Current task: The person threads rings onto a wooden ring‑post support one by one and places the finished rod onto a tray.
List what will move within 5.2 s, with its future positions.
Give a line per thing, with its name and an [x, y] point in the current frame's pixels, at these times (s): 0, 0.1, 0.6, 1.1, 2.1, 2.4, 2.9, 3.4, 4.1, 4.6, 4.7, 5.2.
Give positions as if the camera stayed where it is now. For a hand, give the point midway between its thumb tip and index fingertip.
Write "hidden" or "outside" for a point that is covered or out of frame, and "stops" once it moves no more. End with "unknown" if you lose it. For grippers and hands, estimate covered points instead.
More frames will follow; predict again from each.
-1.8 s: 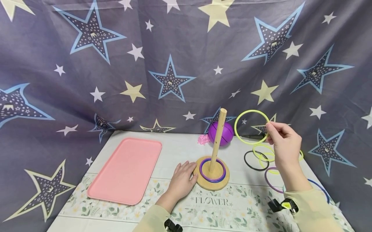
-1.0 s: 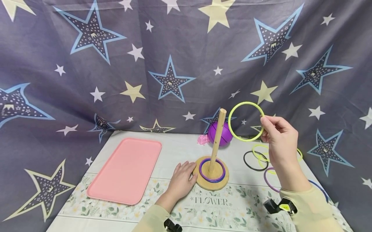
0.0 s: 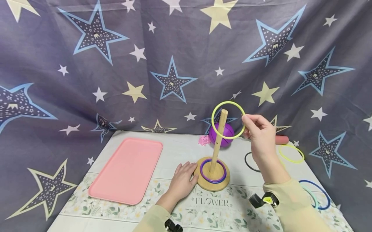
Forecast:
pale yellow plastic ring: [228, 120] [227, 121] [224, 126] [221, 133] [217, 149] [216, 153] [214, 162] [214, 168] stops
right hand: [238, 117] [237, 118] [232, 123] [229, 129] [224, 145] [223, 149] [221, 157] [220, 163] [220, 164] [220, 164] [221, 163] [234, 156]

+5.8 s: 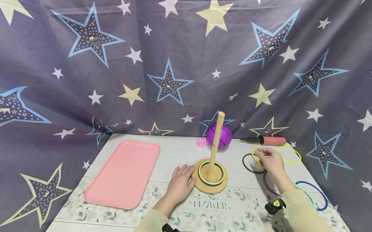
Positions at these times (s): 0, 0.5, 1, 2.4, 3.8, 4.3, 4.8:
right hand: [251, 150] [266, 149] [277, 154] [281, 159] [277, 165] [277, 165] [282, 158]

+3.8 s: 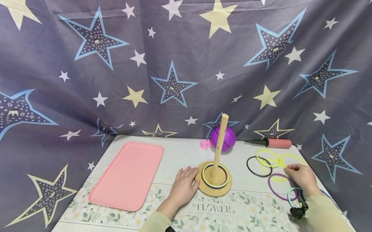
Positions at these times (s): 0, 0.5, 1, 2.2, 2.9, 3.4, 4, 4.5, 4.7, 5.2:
neon yellow plastic ring: [293, 164] [292, 163] [288, 162] [276, 149] [267, 141] [262, 138] [260, 134] [257, 130] [255, 129] [248, 127]
right hand: [283, 168] [283, 168] [288, 161] [283, 149] [277, 141] [272, 137] [270, 133] [267, 128] [264, 127] [256, 124]

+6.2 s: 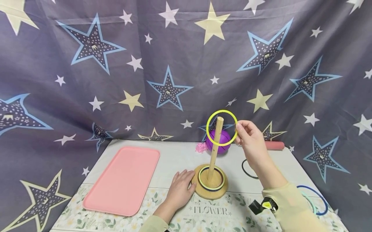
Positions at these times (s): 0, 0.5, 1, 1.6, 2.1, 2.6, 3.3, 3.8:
neon yellow plastic ring: [222, 128] [219, 134] [218, 139] [217, 145] [217, 150] [216, 155] [215, 164] [214, 169]
right hand: [232, 125] [229, 131] [227, 136] [225, 142] [225, 146] [224, 151] [222, 159] [221, 163]

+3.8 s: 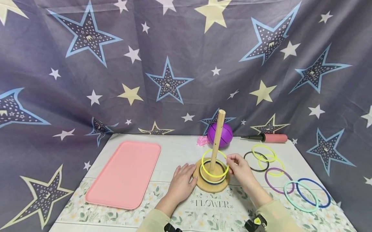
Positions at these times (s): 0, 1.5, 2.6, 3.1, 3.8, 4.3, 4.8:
neon yellow plastic ring: [215, 163] [213, 169] stops
right hand: [222, 158] [220, 164] [217, 166] [218, 165] [219, 163] [227, 158] [242, 152]

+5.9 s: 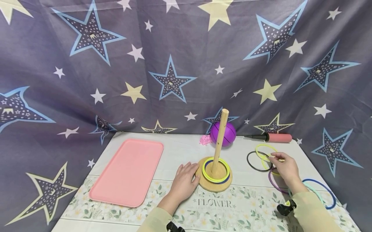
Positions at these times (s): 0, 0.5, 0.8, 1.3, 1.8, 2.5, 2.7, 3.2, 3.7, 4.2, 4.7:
neon yellow plastic ring: [267, 153] [267, 153] [268, 153] [269, 154] [270, 155] [264, 150] [262, 147] [257, 143] [254, 138] [252, 134] [251, 130]
right hand: [266, 156] [265, 159] [264, 160] [263, 161] [264, 157] [268, 144] [267, 141] [264, 135] [263, 130] [262, 125] [259, 121]

